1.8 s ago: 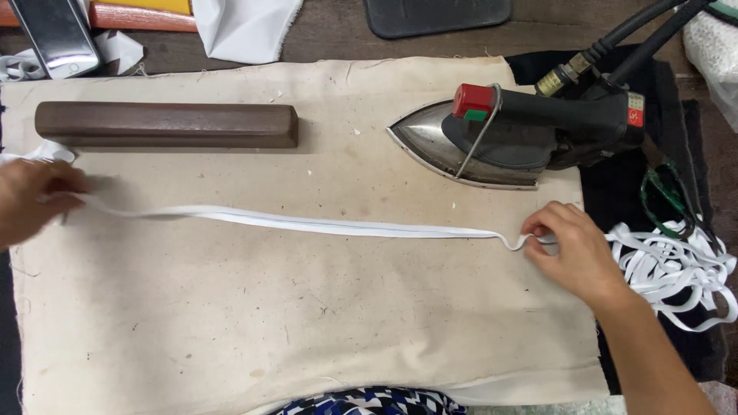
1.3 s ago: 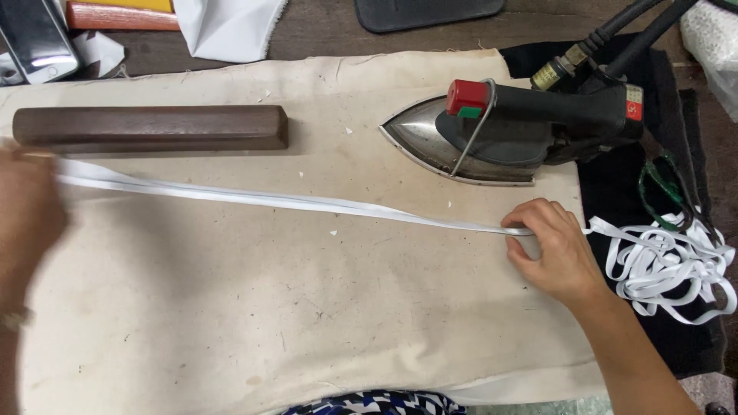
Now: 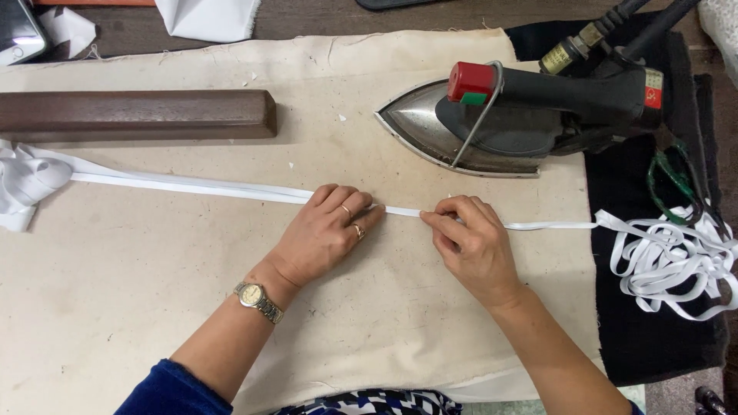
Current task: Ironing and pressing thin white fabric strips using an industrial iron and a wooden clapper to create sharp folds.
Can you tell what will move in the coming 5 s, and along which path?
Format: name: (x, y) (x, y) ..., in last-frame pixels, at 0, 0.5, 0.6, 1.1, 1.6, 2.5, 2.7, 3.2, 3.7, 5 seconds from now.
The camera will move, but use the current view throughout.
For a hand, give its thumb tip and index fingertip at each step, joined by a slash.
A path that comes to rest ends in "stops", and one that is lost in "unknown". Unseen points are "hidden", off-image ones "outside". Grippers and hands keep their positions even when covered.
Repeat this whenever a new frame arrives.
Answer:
industrial steam iron: (517, 118) (514, 123) (513, 124) (527, 170) (517, 170) (495, 170) (493, 171) (486, 171) (480, 170) (457, 168)
long white fabric strip: (398, 211) (391, 214) (389, 216) (384, 214) (373, 213) (353, 212) (350, 211) (344, 210) (332, 209) (306, 208)
left hand: (375, 224)/(378, 212) (366, 226)/(381, 212) (365, 226)/(381, 213) (364, 224)/(379, 211) (336, 211)/(356, 201) (332, 220)/(344, 208) (325, 218)/(340, 209) (324, 219)/(338, 209) (310, 220)/(322, 207) (286, 214)/(297, 201)
right hand: (438, 224)/(427, 220) (498, 117)/(512, 102) (495, 124)/(495, 109) (515, 180)/(534, 181) (499, 188)/(522, 185) (468, 189)/(490, 181) (466, 185)/(492, 184) (458, 185)/(482, 186) (457, 184)/(473, 185) (437, 181)/(446, 183)

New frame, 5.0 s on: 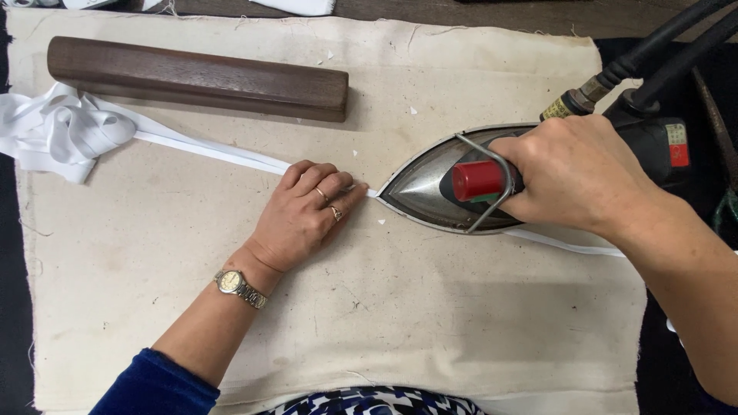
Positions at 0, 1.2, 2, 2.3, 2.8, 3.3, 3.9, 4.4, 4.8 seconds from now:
industrial steam iron: (521, 173) (501, 170) (488, 168) (479, 167) (466, 165) (447, 162) (442, 159) (435, 157) (436, 157)
long white fabric strip: (372, 194) (351, 189) (334, 185) (329, 184) (313, 180) (298, 176) (285, 174) stops
left hand: (350, 197)/(364, 185) (331, 199)/(345, 189) (310, 186)/(324, 178) (310, 188)/(323, 178) (288, 185)/(301, 175) (285, 187)/(299, 178) (257, 180)/(267, 169) (261, 163)/(268, 162) (259, 171)/(263, 168)
right hand: (515, 185)/(526, 188) (472, 186)/(502, 190) (458, 185)/(498, 182) (451, 183)/(485, 177) (442, 179)/(476, 176) (412, 174)/(447, 169) (410, 177)/(445, 168) (404, 174)/(442, 170) (404, 175)/(441, 169)

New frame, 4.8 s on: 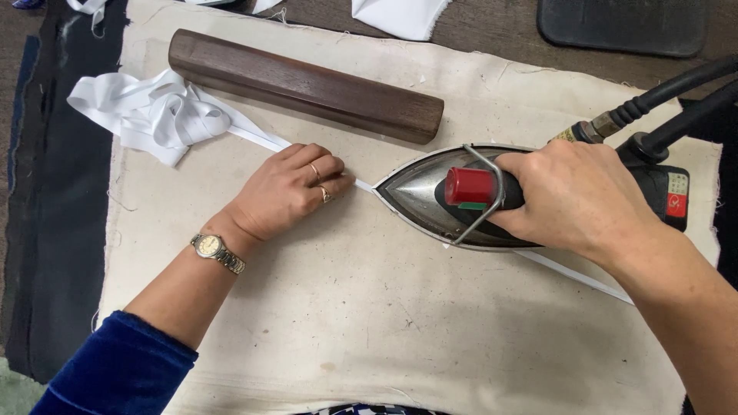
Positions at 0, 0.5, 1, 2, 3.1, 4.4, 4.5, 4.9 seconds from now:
industrial steam iron: (522, 194) (520, 194) (539, 202) (505, 190) (494, 186) (470, 176) stops
long white fabric strip: (364, 186) (362, 185) (370, 189) (351, 180) (342, 175) (322, 166) (319, 165) (314, 163)
left hand: (343, 180)/(348, 178) (340, 181)/(351, 178) (340, 177)/(354, 178) (336, 178)/(350, 178) (325, 174)/(334, 171) (306, 162)/(318, 161) (301, 162)/(318, 157) (297, 162)/(307, 158)
right hand: (486, 206)/(526, 206) (492, 205)/(526, 207) (515, 213)/(548, 212) (484, 198)/(514, 201) (474, 193)/(495, 192) (442, 186)/(472, 186) (441, 187)/(469, 186) (437, 185)/(464, 186)

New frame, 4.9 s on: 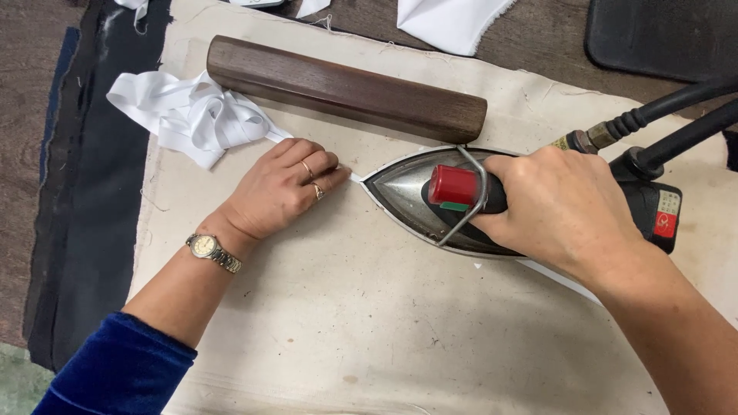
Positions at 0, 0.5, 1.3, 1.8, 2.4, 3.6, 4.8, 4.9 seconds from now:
industrial steam iron: (511, 199) (498, 196) (481, 191) (490, 202) (521, 216) (696, 277) (713, 234) outside
wooden clapper: (346, 89) (346, 89) (337, 76) (230, 98) (254, 111) (389, 183) (500, 234) (490, 238)
long white fabric strip: (356, 179) (348, 175) (611, 290) stops
left hand: (335, 174)/(346, 171) (332, 175)/(343, 170) (364, 108)/(386, 52) (252, 142)/(285, 97) (276, 153)/(310, 110) (412, 225)/(455, 187) (522, 281)/(567, 243) (511, 283)/(558, 250)
right hand: (480, 208)/(508, 211) (469, 203)/(498, 204) (470, 195)/(478, 187) (480, 208)/(487, 194) (519, 223)/(525, 218) (698, 287)/(714, 291) (712, 230)/outside outside

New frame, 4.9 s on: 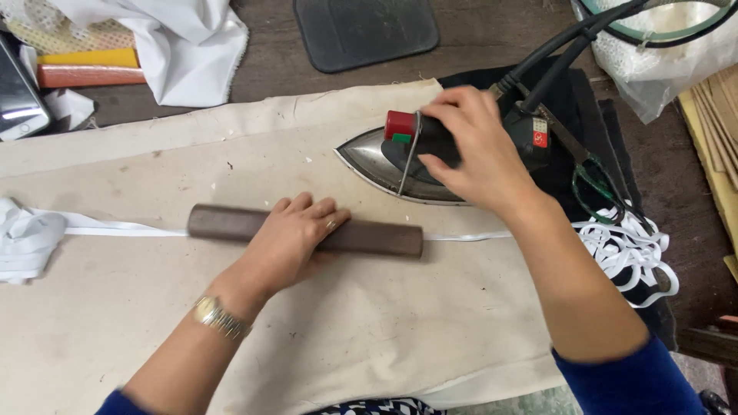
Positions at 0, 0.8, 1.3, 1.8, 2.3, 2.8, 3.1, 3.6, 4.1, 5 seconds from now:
wooden clapper: (306, 231) (169, 349) stops
long white fabric strip: (173, 233) (311, 242) (329, 282) (329, 273) (334, 230) (327, 228) (305, 228) (272, 222) (234, 220) (242, 216)
green-handled scissors: (586, 167) (586, 167) (586, 167) (586, 167) (583, 161) (603, 132) (534, 164) (390, 230) (358, 229) (347, 236)
left hand: (325, 257)/(346, 215) (150, 304)/(151, 273) (183, 283)/(185, 255) (157, 280)/(149, 269) (135, 222)/(130, 213) (145, 251)/(139, 222) (155, 284)/(147, 263) (208, 259)/(214, 232) stops
right hand: (427, 156)/(423, 115) (522, 228)/(519, 217) (512, 243)/(503, 225) (519, 252)/(513, 246) (601, 186)/(606, 162) (627, 160)/(628, 124) (655, 189)/(668, 182) (385, 249)/(406, 236) (360, 251)/(387, 226) (350, 254)/(377, 237)

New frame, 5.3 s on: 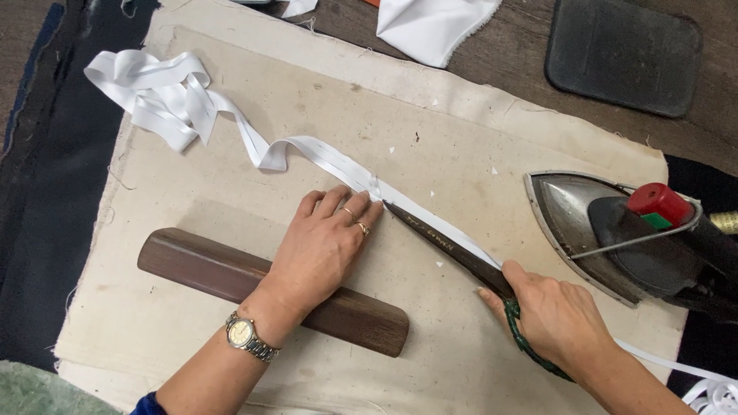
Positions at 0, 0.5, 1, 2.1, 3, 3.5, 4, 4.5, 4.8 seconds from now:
long white fabric strip: (398, 199) (404, 212) (394, 211) (409, 215) (486, 209) (482, 203) (472, 201) (429, 268) (414, 278)
green-handled scissors: (491, 279) (493, 255) (477, 257) (526, 285) outside outside outside stops
left hand: (357, 229)/(377, 201) (356, 224)/(377, 191) (362, 221)/(373, 187) (363, 190)/(369, 187) (332, 99)/(343, 60) (320, 142)/(320, 116) (285, 175)/(291, 141) (236, 152)/(236, 140) (220, 152)/(198, 156)
right hand: (483, 295)/(519, 290) (482, 270)/(523, 275) (467, 273)/(509, 273) (513, 299)/(543, 304) outside outside (662, 347)/(675, 327) (693, 409)/(699, 405) (653, 376)/(651, 363)

